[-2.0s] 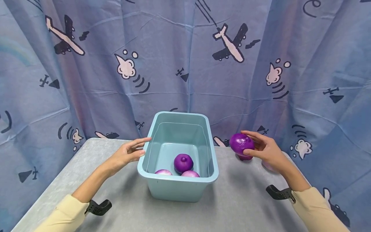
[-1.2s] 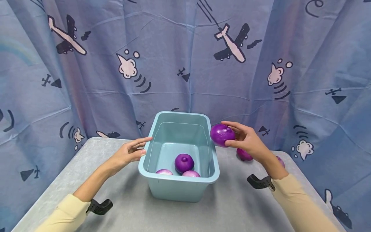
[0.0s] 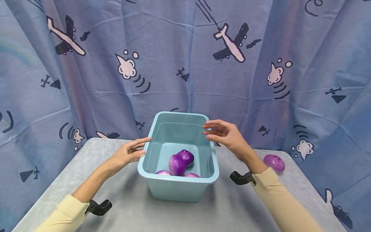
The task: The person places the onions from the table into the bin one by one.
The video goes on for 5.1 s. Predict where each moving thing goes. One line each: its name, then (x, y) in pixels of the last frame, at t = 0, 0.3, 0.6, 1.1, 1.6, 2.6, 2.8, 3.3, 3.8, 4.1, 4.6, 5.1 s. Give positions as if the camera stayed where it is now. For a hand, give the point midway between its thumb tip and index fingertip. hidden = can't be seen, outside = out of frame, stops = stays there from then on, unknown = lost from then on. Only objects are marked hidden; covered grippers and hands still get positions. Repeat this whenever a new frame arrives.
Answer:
right hand: (212, 131) (222, 134) (236, 140) (255, 147) (267, 153) (294, 164) (295, 164) (291, 161) (283, 159) (280, 160) stops

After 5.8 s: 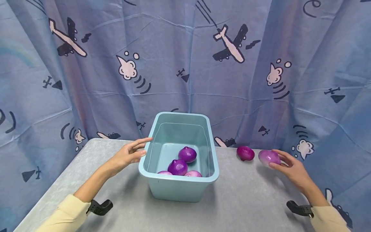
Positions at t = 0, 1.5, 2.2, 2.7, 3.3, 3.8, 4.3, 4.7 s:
light purple onion: (270, 159) (245, 149) (228, 140) (215, 136) (162, 170) stops
right hand: (276, 156) (252, 146) (236, 137) (223, 135) (216, 134) (229, 140) (250, 149) (264, 153)

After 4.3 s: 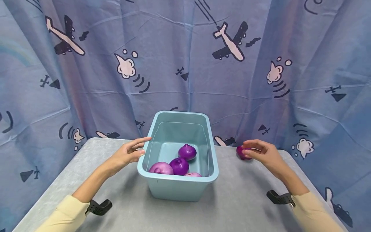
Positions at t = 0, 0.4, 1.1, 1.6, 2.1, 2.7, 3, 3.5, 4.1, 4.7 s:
magenta onion: (245, 152) (245, 152) (245, 152) (245, 152) (246, 153) (248, 154) (250, 156) (250, 156) (246, 150) (237, 142)
right hand: (250, 148) (264, 152) (261, 152) (254, 150) (249, 150) (252, 151) (255, 152) (257, 152) (253, 148) (244, 140)

